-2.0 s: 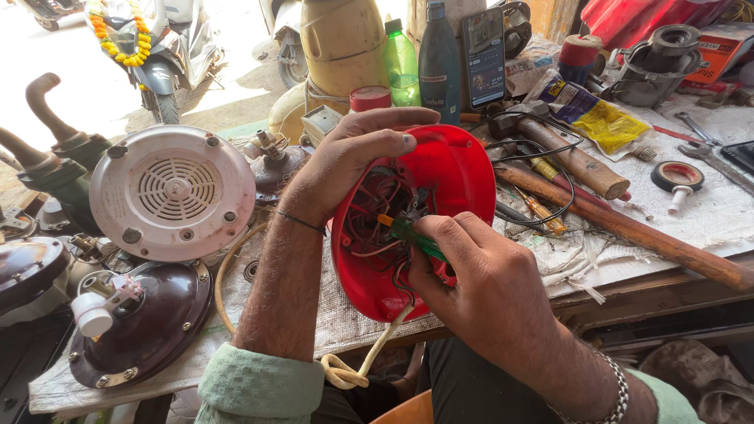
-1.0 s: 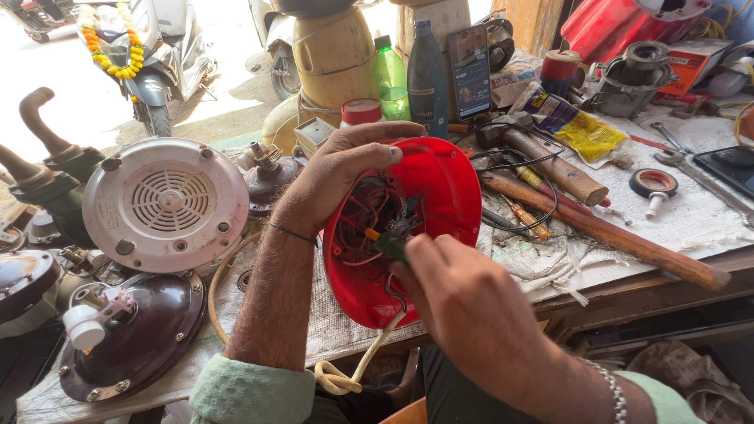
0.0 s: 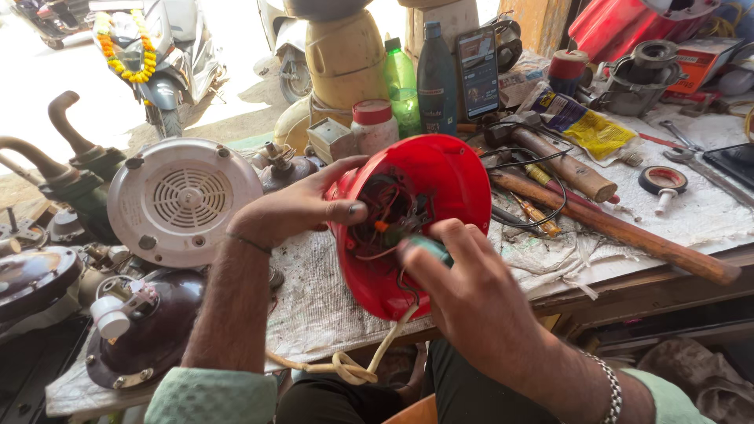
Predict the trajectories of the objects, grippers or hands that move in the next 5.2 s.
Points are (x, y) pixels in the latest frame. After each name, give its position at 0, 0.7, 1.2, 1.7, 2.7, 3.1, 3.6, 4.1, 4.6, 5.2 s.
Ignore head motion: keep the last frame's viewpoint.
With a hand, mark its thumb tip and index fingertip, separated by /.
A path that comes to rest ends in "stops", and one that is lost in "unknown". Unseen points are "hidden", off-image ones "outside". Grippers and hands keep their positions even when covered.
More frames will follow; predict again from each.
red mixer base housing: (412, 226) (410, 229) (411, 232) (411, 231) (409, 232) (408, 233) (395, 239) (381, 243) (381, 245) (372, 206)
red mixer top cover: (338, 196) (334, 194) (332, 197) (332, 198) (330, 198) (329, 201) (345, 169) (343, 168) (359, 163) (335, 119)
electric mixer motor: (389, 210) (385, 212) (384, 213) (384, 212) (383, 212) (380, 218) (372, 224) (367, 227) (371, 232) (387, 244)
green-handled screwdriver: (415, 243) (404, 249) (397, 248) (404, 255) (410, 253) (547, 236) (497, 208) hidden hidden hidden
left hand: (356, 212)/(370, 165) (351, 223)/(369, 168) (347, 234)/(369, 170) (348, 231)/(370, 169) (347, 234)/(367, 168) (343, 236)/(361, 167) (315, 253)/(350, 171) (313, 169)/(361, 183) (326, 161)/(351, 171) (323, 119)/(307, 111)
right hand: (422, 273)/(407, 250) (403, 282)/(418, 225) (420, 296)/(402, 249) (433, 304)/(386, 267) (425, 294)/(406, 268) (597, 246)/(596, 226) (505, 214)/(498, 193) (422, 199)/(420, 175) (434, 198)/(428, 177) (444, 190)/(436, 164)

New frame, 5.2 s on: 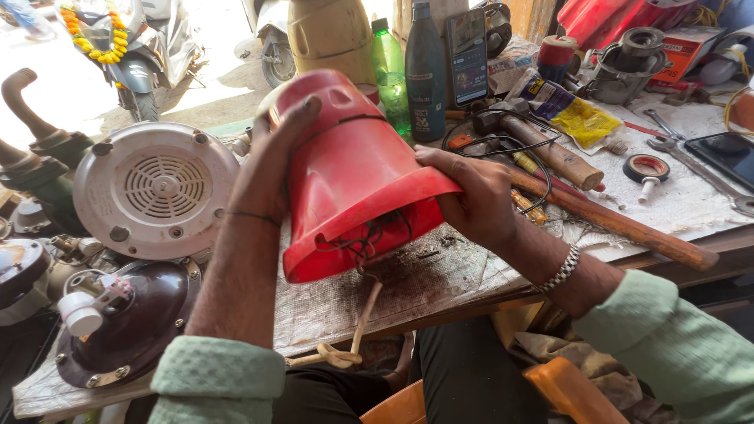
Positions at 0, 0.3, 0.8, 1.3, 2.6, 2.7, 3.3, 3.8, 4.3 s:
red mixer base housing: (359, 194) (359, 192) (383, 261) (386, 258) (384, 262) (383, 262) (380, 265) (381, 265) (388, 266)
red mixer top cover: (320, 104) (318, 96) (371, 153) (355, 72) (237, 94) (265, 90) (297, 107) (306, 106) (304, 106)
electric mixer motor: (375, 233) (374, 225) (371, 210) (369, 193) (369, 193) (369, 193) (369, 193) (369, 193) (371, 186)
left hand: (307, 103)/(290, 95) (305, 99)/(275, 71) (390, 175)/(333, 111) (356, 61)/(302, 29) (217, 80)/(186, 90) (266, 91)/(222, 86) (295, 90)/(256, 85) (318, 102)/(286, 78) (409, 212)/(350, 157)
right hand: (432, 178)/(424, 151) (420, 190)/(408, 162) (436, 221)/(433, 129) (401, 68)/outside (434, 244)/(449, 188) (434, 246)/(450, 189) (428, 263)/(447, 206) (429, 261)/(449, 205) (418, 287)/(434, 202)

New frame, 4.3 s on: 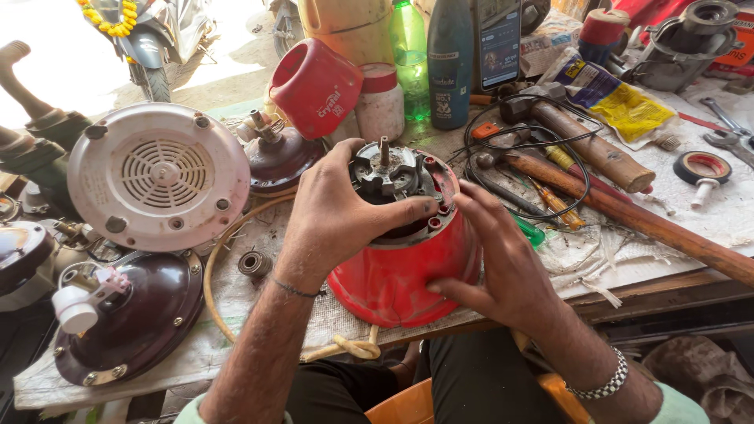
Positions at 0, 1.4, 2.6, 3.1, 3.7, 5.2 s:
red mixer base housing: (403, 269) (394, 246) (390, 263) (388, 266) (386, 267) (375, 212)
electric mixer motor: (386, 179) (295, 45) (380, 168) (380, 177) (381, 184) (340, 134)
left hand: (427, 208)/(364, 144) outside (410, 170)/(364, 137) (407, 188)/(361, 150) (397, 204)/(373, 157) (372, 175)/(329, 118)
right hand: (432, 287)/(455, 197) (420, 292)/(434, 203) (411, 291)/(446, 191) (413, 295)/(447, 194) (415, 295)/(447, 194) (453, 201)/(429, 156)

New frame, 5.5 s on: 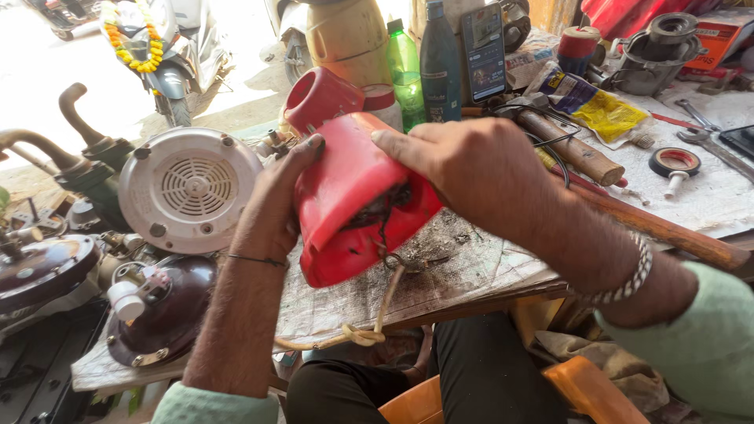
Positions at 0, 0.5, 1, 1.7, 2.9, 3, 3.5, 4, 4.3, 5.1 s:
red mixer base housing: (363, 198) (392, 213) (395, 211) (402, 210) stops
left hand: (313, 144)/(331, 144) (331, 146)/(366, 160) (395, 102)/(389, 94) (422, 122)/(404, 123) (429, 128)/(408, 125) stops
right hand: (420, 166)/(389, 135) (401, 139)/(390, 121) (442, 154)/(449, 135) (420, 207)/(417, 203) (415, 199)/(416, 193) (412, 196)/(412, 189) (444, 212)/(430, 203) (427, 214)/(422, 207) (424, 222)/(421, 215) (418, 230)/(419, 218)

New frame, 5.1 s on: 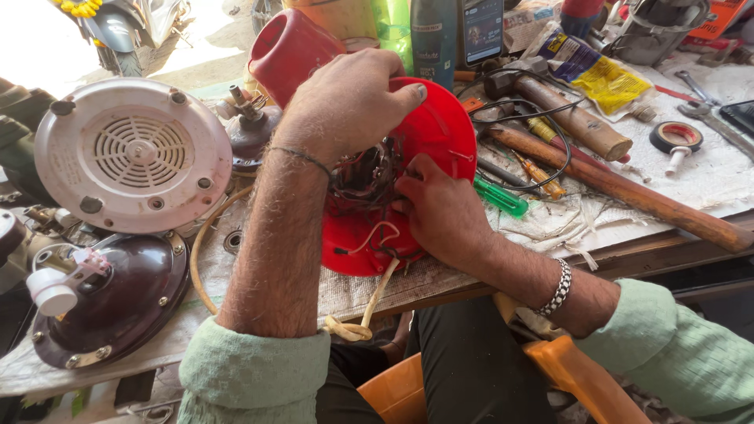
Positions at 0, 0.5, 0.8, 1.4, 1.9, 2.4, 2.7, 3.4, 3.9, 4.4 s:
left hand: (418, 92)/(393, 88) (412, 95)/(387, 90) (413, 93)/(390, 85) (415, 92)/(392, 85) (414, 94)/(391, 86) (414, 94)/(390, 88) (414, 94)/(390, 88) (416, 93)/(392, 88) (441, 135)/(395, 81) (376, 117)/(398, 76)
right hand: (402, 205)/(403, 193) (387, 205)/(386, 193) (376, 187)/(377, 186) (400, 181)/(397, 157) (395, 200)/(384, 186) (440, 270)/(428, 215) (407, 231)/(422, 220) (375, 167)/(375, 152) (439, 158)/(434, 145) (454, 200)/(427, 125)

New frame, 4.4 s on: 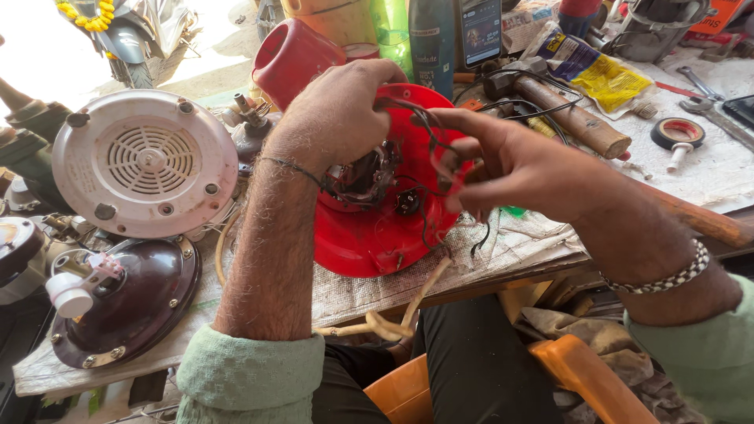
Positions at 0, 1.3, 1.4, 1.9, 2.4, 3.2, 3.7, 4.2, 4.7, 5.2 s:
red mixer base housing: (389, 185) (392, 185) (389, 186) (368, 200) (380, 200) (369, 198) (329, 192) (290, 151) (312, 213) (298, 228)
electric mixer motor: (359, 177) (359, 177) (359, 177) (350, 172) (362, 173) (370, 54) (418, 16) outside (415, 120) (391, 132)
left hand: (377, 120)/(398, 80) (389, 144)/(393, 84) (387, 156)/(386, 91) (321, 153)/(341, 109) (331, 155)/(350, 116) (339, 198)/(357, 146) (288, 213)/(319, 161) (239, 199)/(267, 156) (320, 266)/(341, 239) (345, 328)/(309, 255)
right hand: (455, 200)/(427, 127) (488, 149)/(502, 122) (481, 106)/(477, 98) (296, 117)/(303, 145) (352, 140)/(337, 140) (337, 14)/(354, 12) unknown

